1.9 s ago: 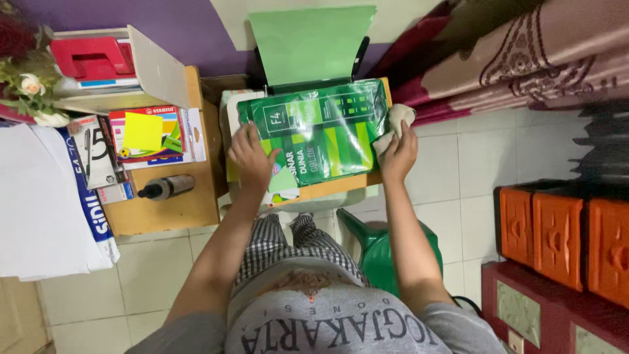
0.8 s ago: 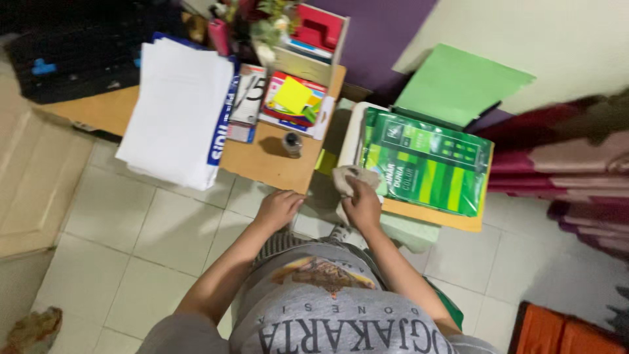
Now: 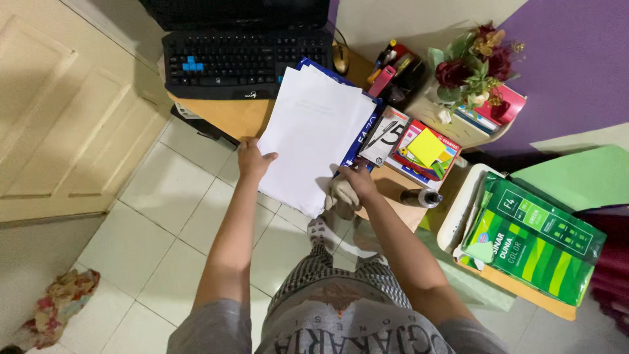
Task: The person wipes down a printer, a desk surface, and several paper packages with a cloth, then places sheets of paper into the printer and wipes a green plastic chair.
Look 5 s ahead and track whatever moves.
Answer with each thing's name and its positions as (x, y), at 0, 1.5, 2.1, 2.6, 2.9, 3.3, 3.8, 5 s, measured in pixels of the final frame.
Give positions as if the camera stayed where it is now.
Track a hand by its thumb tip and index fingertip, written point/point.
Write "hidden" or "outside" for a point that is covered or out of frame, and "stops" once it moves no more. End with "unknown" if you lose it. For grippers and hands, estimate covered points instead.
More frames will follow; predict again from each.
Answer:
beige cleaning cloth: (341, 194) (404, 219) (477, 247) (565, 312) outside (506, 334) (572, 267) outside
blue SiDU paper package: (356, 133) (380, 135) (498, 149) outside outside (550, 279) (553, 275) (559, 273)
stack of white paper sheets: (310, 138) (265, 123) (304, 119) (316, 122) stops
left hand: (277, 155)/(257, 137) (251, 154)/(242, 145) (299, 152)/(265, 139) (474, 205)/(469, 177) (542, 257)/(563, 229) (495, 238)/(511, 221) (480, 259)/(494, 224) (484, 247)/(490, 223)
right hand: (342, 172)/(345, 166) (394, 179)/(403, 181) (486, 211)/(488, 203) (601, 282)/(604, 273) outside (546, 322)/(531, 318) (554, 271)/(574, 262) (619, 282)/outside

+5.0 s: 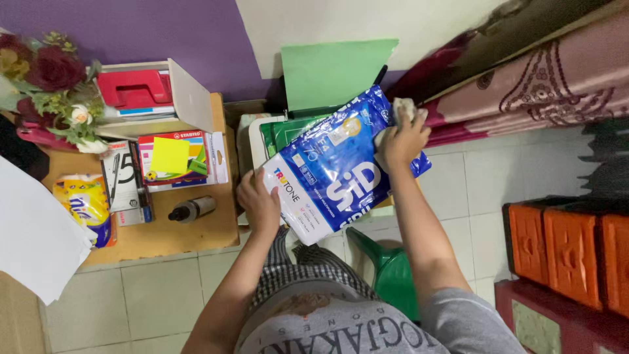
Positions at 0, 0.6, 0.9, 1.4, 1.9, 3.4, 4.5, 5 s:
beige cleaning cloth: (399, 118) (398, 143) (421, 162) (444, 174) (469, 170) (369, 163) (397, 170) (392, 161)
blue SiDU paper package: (342, 165) (329, 161) (342, 166) (362, 158) (345, 152) (331, 175) (336, 182) (331, 168)
light green paper sheet: (334, 75) (334, 75) (334, 75) (334, 75) (334, 75) (334, 75) (334, 75) (339, 142)
left hand: (282, 192)/(265, 172) (316, 208)/(305, 177) (294, 183)/(270, 152) (313, 152)/(306, 139) (304, 190)/(306, 190) (299, 191)/(285, 160) (296, 192)/(261, 174) (317, 156)/(299, 148)
right hand: (394, 129)/(397, 109) (396, 164)/(395, 149) (424, 165)/(431, 151) (455, 180)/(462, 166) (479, 180)/(490, 161) (367, 152)/(373, 137) (389, 166)/(410, 146) (388, 166)/(389, 146)

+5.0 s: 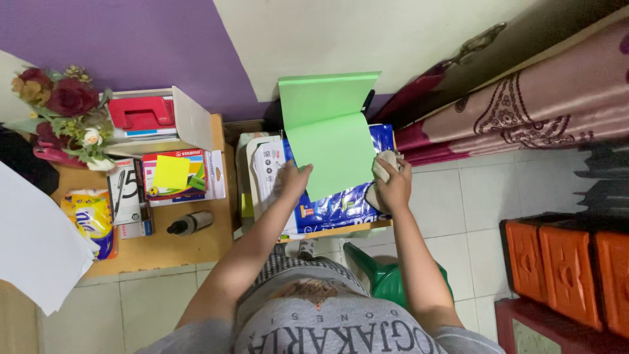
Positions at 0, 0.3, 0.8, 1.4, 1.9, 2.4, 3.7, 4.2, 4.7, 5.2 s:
beige cleaning cloth: (382, 175) (388, 173) (377, 128) (357, 124) (313, 172) (343, 194) (131, 257) stops
stack of white paper sheets: (39, 238) (39, 238) (39, 238) (39, 238) (39, 238) (39, 238) outside (7, 248) (312, 184) (331, 188)
light green paper sheet: (332, 155) (332, 153) (328, 84) (322, 89) (315, 97) stops
left hand: (311, 168)/(295, 161) (312, 157)/(310, 156) (290, 105)/(266, 85) (295, 114)/(265, 90) (300, 199)/(289, 166) (250, 240)/(253, 229) outside outside (205, 244)/(208, 214) (289, 209)/(282, 192)
right hand: (379, 179)/(380, 160) (384, 175)/(389, 156) (372, 116)/(391, 96) (361, 93)/(372, 83) (311, 182)/(308, 167) (337, 190)/(343, 180) (43, 243)/(52, 235) (32, 257)/(36, 234) (290, 216)/(306, 197) (333, 206)/(340, 193)

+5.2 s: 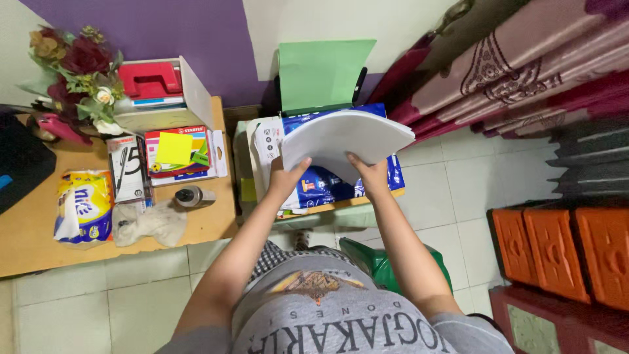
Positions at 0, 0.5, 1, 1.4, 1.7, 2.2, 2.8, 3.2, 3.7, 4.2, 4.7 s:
stack of white paper sheets: (344, 143) (344, 135) (347, 156) (331, 160) (326, 159) (313, 159) stops
yellow Nice tissue pack: (84, 206) (84, 206) (84, 206) (84, 206) (84, 206) (84, 206) (83, 216) (28, 213) (240, 171) (322, 165) (295, 156)
left hand: (309, 160)/(301, 148) (301, 154)/(296, 149) (299, 154)/(291, 142) (277, 156)/(266, 136) (282, 166)/(268, 145) (140, 170)/(138, 174) (88, 230)/(81, 229) (25, 233)/(18, 226) (222, 189)/(235, 179) (316, 199)/(320, 168) (279, 211)/(285, 191)
right hand: (348, 154)/(354, 144) (356, 154)/(359, 146) (397, 159)/(400, 154) (379, 169)/(384, 167) (368, 180)/(405, 173) (221, 164)/(219, 161) (129, 168)/(135, 174) (157, 162)/(160, 168) (298, 163)/(302, 149) (342, 183)/(347, 161) (327, 196)/(327, 177)

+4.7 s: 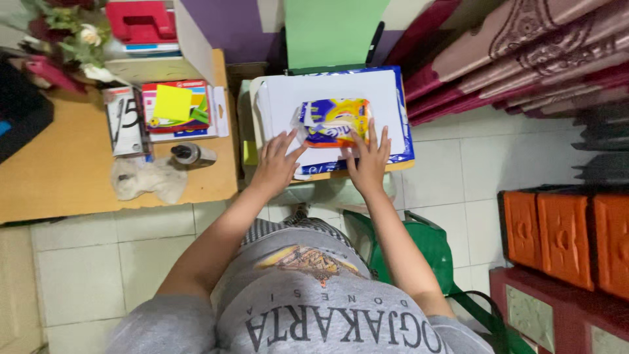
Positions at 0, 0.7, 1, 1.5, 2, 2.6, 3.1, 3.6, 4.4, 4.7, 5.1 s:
beige cleaning cloth: (148, 180) (192, 136) (261, 167) (450, 280) (499, 350) (416, 286) (290, 240) (253, 186) (206, 289) (201, 284) (263, 280)
green plastic chair with mesh backrest: (428, 261) (428, 261) (428, 261) (428, 261) (477, 300) (362, 251) (319, 242) (289, 262) (220, 230) (212, 230) (202, 252)
left hand: (298, 164)/(305, 143) (195, 146)/(174, 128) (260, 177)/(243, 163) (403, 316)/(414, 295) (441, 348)/(450, 345) (298, 234)/(305, 226) (288, 263)/(283, 246) (246, 280)/(233, 257) (157, 238)/(148, 226) (152, 240)/(140, 229) (153, 281)/(109, 280)
right hand: (350, 154)/(352, 133) (302, 188)/(304, 170) (314, 196)/(318, 180) (454, 284)/(464, 275) (525, 348)/(512, 344) (414, 278)/(427, 268) (290, 240)/(293, 218) (251, 181)/(252, 171) (203, 301)/(195, 281) (199, 298)/(190, 283) (272, 283)/(266, 267)

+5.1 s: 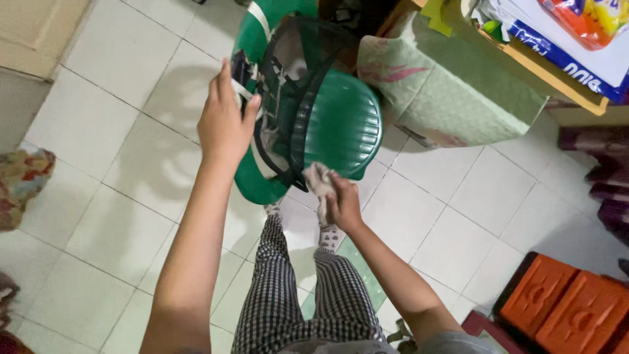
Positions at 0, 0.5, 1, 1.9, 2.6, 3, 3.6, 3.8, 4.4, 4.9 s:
beige cleaning cloth: (319, 185) (344, 178) (328, 154) (319, 170) (319, 136) (323, 103) (333, 152) (325, 92) (348, 161) (343, 167)
green plastic chair with mesh backrest: (310, 113) (304, 173) (311, 195) (303, 157) (276, 144) stops
left hand: (258, 101)/(223, 61) (311, 224)/(287, 205) (282, 207)/(270, 192) (287, 194)/(278, 182) (313, 178)/(300, 163) (322, 181)/(302, 160) (319, 174)/(306, 151) (318, 170)/(303, 148) (320, 167)/(305, 144) (317, 160)/(300, 140)
right hand: (328, 194)/(334, 176) (318, 204)/(313, 187) (313, 169)/(307, 155) (302, 182)/(293, 170) (327, 150)/(330, 125) (331, 110)/(330, 97) (323, 157)/(327, 141) (313, 94)/(318, 80) (343, 171)/(351, 156) (327, 171)/(329, 159)

